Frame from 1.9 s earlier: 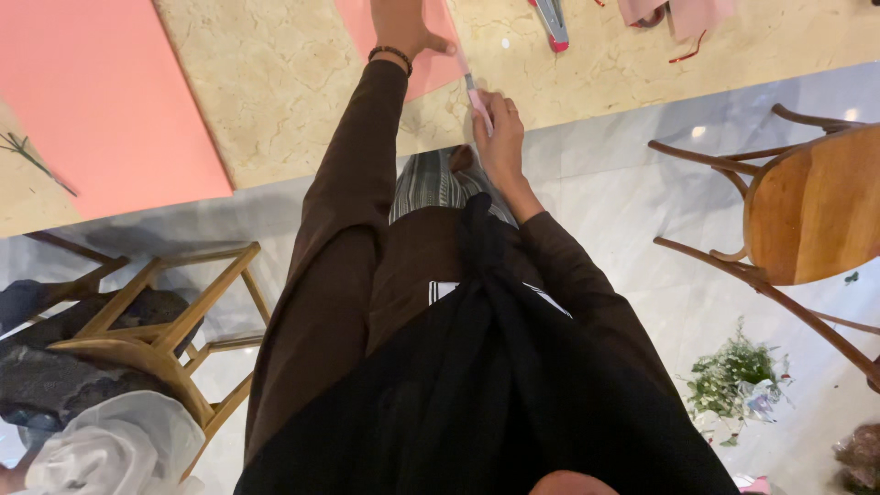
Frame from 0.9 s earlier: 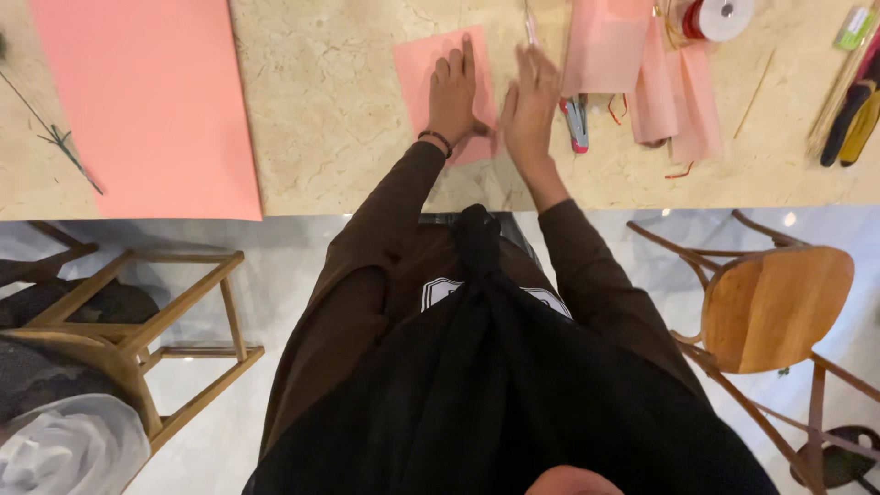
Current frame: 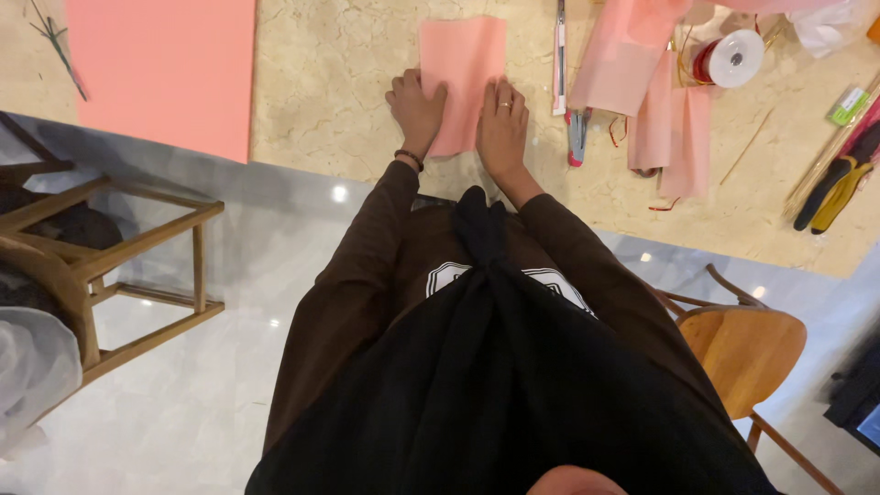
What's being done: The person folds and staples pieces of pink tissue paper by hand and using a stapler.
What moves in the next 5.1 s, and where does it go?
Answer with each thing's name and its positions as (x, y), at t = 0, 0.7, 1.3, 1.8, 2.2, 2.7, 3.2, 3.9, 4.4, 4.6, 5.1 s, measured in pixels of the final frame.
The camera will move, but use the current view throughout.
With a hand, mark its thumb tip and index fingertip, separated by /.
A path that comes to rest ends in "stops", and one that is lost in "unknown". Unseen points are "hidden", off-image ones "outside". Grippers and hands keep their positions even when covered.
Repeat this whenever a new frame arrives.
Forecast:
pink tissue paper piece: (462, 83) (459, 81) (466, 68) (519, 35) (529, 47) (534, 53) (517, 47) (503, 49) (541, 72) (546, 74) (552, 84)
left hand: (451, 78)/(427, 73) (450, 85)/(435, 81) (452, 78)/(437, 87) (509, 102)/(508, 59) (514, 115)/(521, 79) (518, 110)/(529, 89) (508, 99)/(518, 86) (505, 96)/(500, 100) (483, 78)/(452, 105) (489, 85)/(455, 108) (492, 90)/(459, 114)
right hand: (489, 100)/(489, 71) (482, 107)/(487, 70) (495, 97)/(488, 65) (512, 75)/(517, 48) (531, 93)/(529, 68) (541, 100)/(540, 74) (513, 99)/(526, 67) (514, 95)/(518, 98) (564, 91)/(566, 108) (562, 96)/(565, 113) (570, 101)/(573, 119)

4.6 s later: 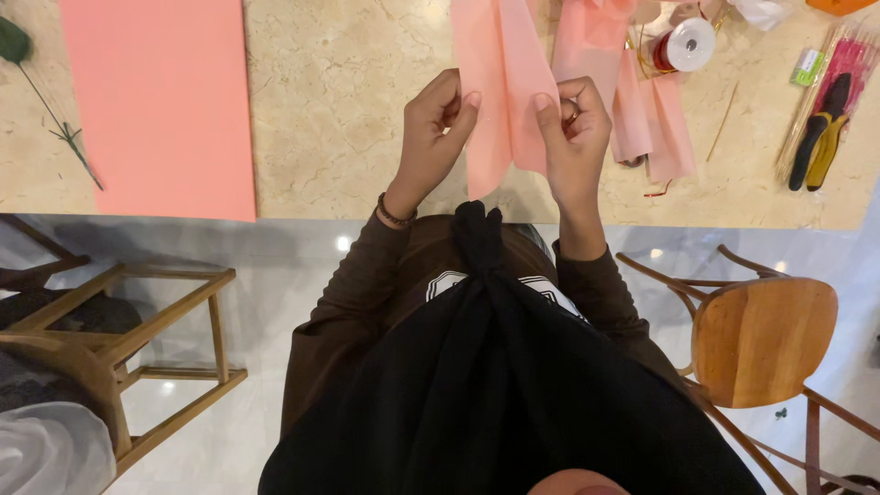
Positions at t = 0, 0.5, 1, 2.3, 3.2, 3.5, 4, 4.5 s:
pink tissue paper piece: (525, 85) (532, 93) (648, 106) (832, 209) (717, 115) (630, 91) (524, 90) (473, 97)
pink tissue paper piece: (480, 89) (485, 95) (555, 93) (712, 116) (742, 99) stops
left hand: (476, 103)/(450, 129) (480, 107)/(454, 134) (560, 107)/(531, 129) (754, 77)/(753, 77) (682, 118)/(674, 121) (574, 99)/(554, 63) (488, 98)/(494, 82) (467, 97)/(460, 101)
right hand: (543, 102)/(549, 117) (552, 105)/(558, 121) (681, 119)/(680, 110) outside (781, 119)/(778, 109) (688, 80)/(684, 69) (567, 82)/(566, 73) (514, 94)/(503, 68)

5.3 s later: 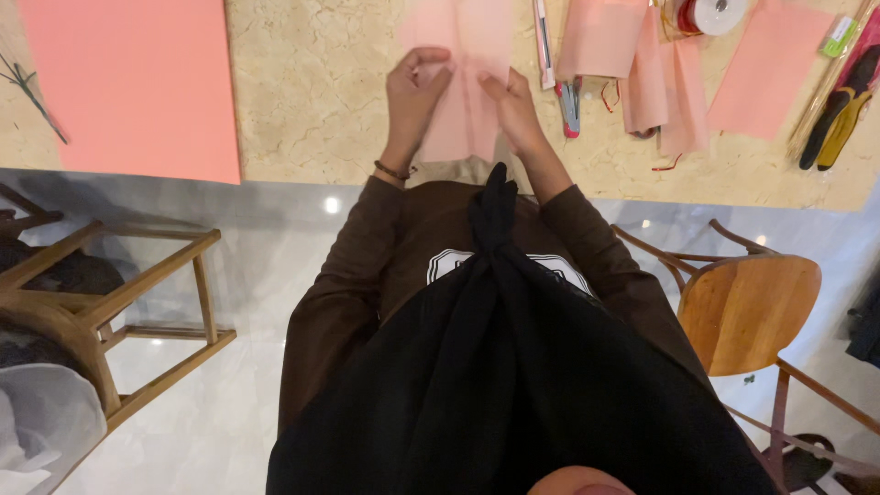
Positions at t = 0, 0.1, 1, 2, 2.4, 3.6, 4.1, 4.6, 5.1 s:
pink craft knife: (543, 39) (543, 39) (543, 39) (543, 39) (543, 39) (543, 39) (543, 10) hidden hidden
pink tissue paper piece: (440, 80) (419, 81) (400, 92) (364, 84) (328, 95) (416, 112) (457, 114) (460, 98) (476, 112)
pink tissue paper piece: (488, 66) (487, 76) (503, 81) (498, 54) (496, 60) (450, 24) (474, 25) hidden hidden
left hand: (456, 66)/(454, 53) (420, 72)/(412, 55) (386, 92)/(380, 69) (346, 79)/(329, 28) (363, 91)/(364, 25) (415, 88)/(347, 58) (440, 97)/(417, 79) (443, 110)/(423, 81) (436, 122)/(434, 102)
right hand: (475, 73)/(463, 63) (489, 75)/(486, 74) (522, 61)/(516, 49) (491, 88)/(472, 51) (488, 91)/(469, 54) (432, 46)/outside (532, 9)/outside unknown

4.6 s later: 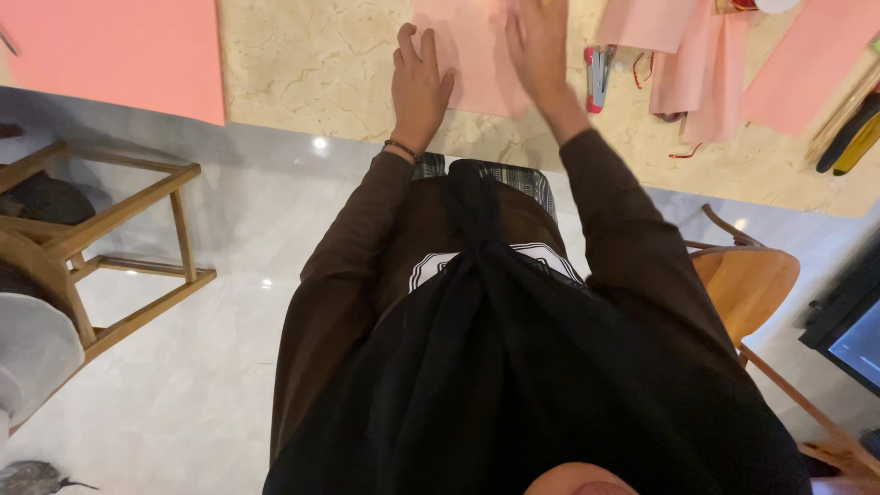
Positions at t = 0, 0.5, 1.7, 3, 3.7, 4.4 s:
pink tissue paper piece: (476, 52) (492, 72) (488, 71) (483, 77) (483, 77) (492, 78)
left hand: (455, 64)/(435, 28) (446, 79)/(447, 55) (454, 86)/(458, 48) (446, 82)/(450, 68) (440, 81)/(445, 67) (453, 76)/(469, 63)

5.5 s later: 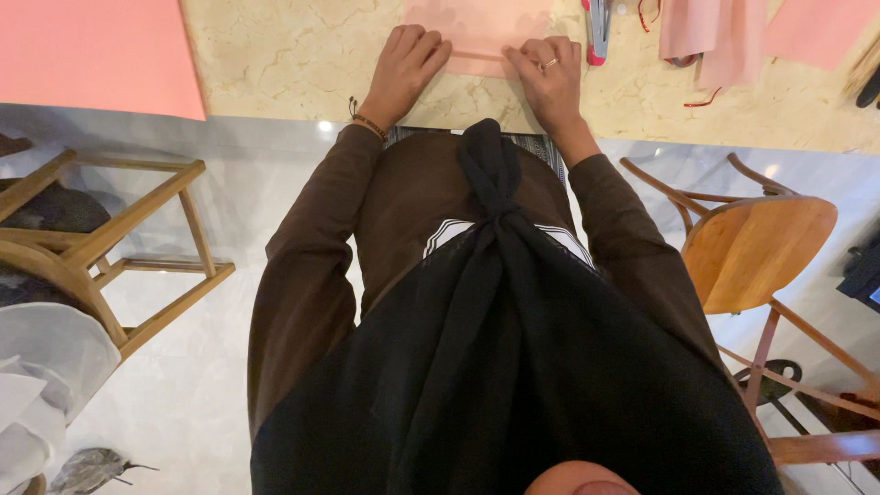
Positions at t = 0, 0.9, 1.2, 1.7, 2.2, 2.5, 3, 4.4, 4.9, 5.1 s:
left hand: (438, 42)/(453, 44) (441, 54)/(451, 51) (441, 58)/(450, 55) (436, 54)/(449, 45) (439, 41)/(445, 31) (437, 37)/(443, 32) (426, 32)/(441, 27) (430, 56)/(442, 47) (425, 52)/(438, 52) (422, 55)/(434, 50)
right hand: (515, 45)/(501, 44) (510, 55)/(499, 54) (507, 59)/(501, 55) (508, 59)/(503, 55) (518, 55)/(510, 43) (514, 51)/(515, 26) (522, 48)/(512, 27) (523, 54)/(513, 57) (520, 59)/(512, 59) (521, 64)/(516, 62)

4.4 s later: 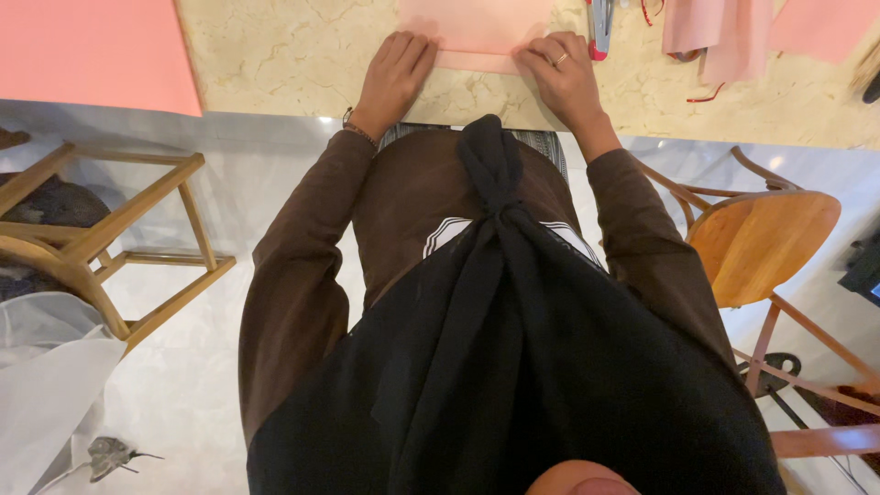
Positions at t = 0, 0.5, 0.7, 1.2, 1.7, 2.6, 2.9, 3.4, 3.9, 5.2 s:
left hand: (430, 50)/(441, 41) (424, 46)/(437, 45) (421, 49)/(433, 43) (438, 29)/(446, 8) (436, 28)/(442, 14) (430, 28)/(426, 37) (430, 28)/(425, 33) (425, 28)/(425, 32) (424, 25)/(427, 29) (440, 33)/(441, 30)
right hand: (524, 47)/(514, 51) (521, 53)/(512, 53) (521, 58)/(517, 56) (522, 38)/(517, 20) (526, 42)/(518, 16) (530, 45)/(523, 45) (532, 46)/(524, 45) (529, 44)/(523, 44) (521, 44)/(525, 35) (515, 41)/(516, 26)

